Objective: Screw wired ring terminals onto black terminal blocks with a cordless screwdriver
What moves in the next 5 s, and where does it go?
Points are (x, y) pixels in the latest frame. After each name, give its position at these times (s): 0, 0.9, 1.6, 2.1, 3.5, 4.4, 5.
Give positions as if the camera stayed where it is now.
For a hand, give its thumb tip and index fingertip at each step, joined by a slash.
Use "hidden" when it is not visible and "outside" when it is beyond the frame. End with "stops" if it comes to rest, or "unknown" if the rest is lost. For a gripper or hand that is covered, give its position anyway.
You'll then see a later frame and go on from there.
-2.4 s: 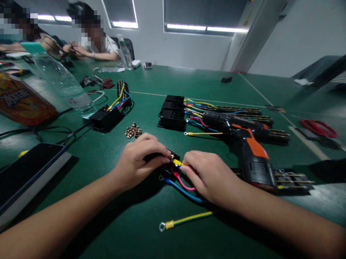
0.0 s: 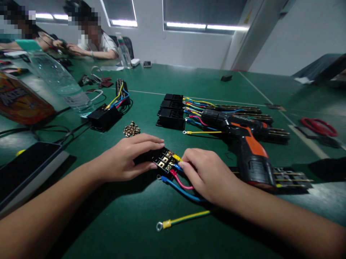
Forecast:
left hand: (155, 164)/(166, 148) (158, 163)/(167, 150) (160, 164)/(169, 154) (160, 164)/(171, 155) stops

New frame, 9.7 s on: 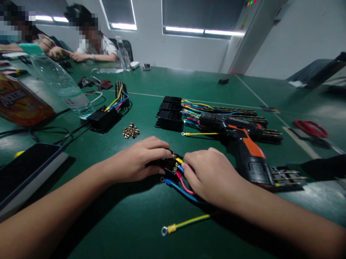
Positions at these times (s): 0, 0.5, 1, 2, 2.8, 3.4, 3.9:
black and orange cordless screwdriver: (241, 137) (241, 137) (241, 137) (242, 137) (243, 136) (253, 130) (318, 119)
right hand: (184, 164)/(190, 174) (185, 163)/(189, 172) (198, 152)/(203, 153) (242, 144)/(249, 126) (237, 139)/(246, 119) (250, 132)/(284, 112) (315, 118)/(292, 113)

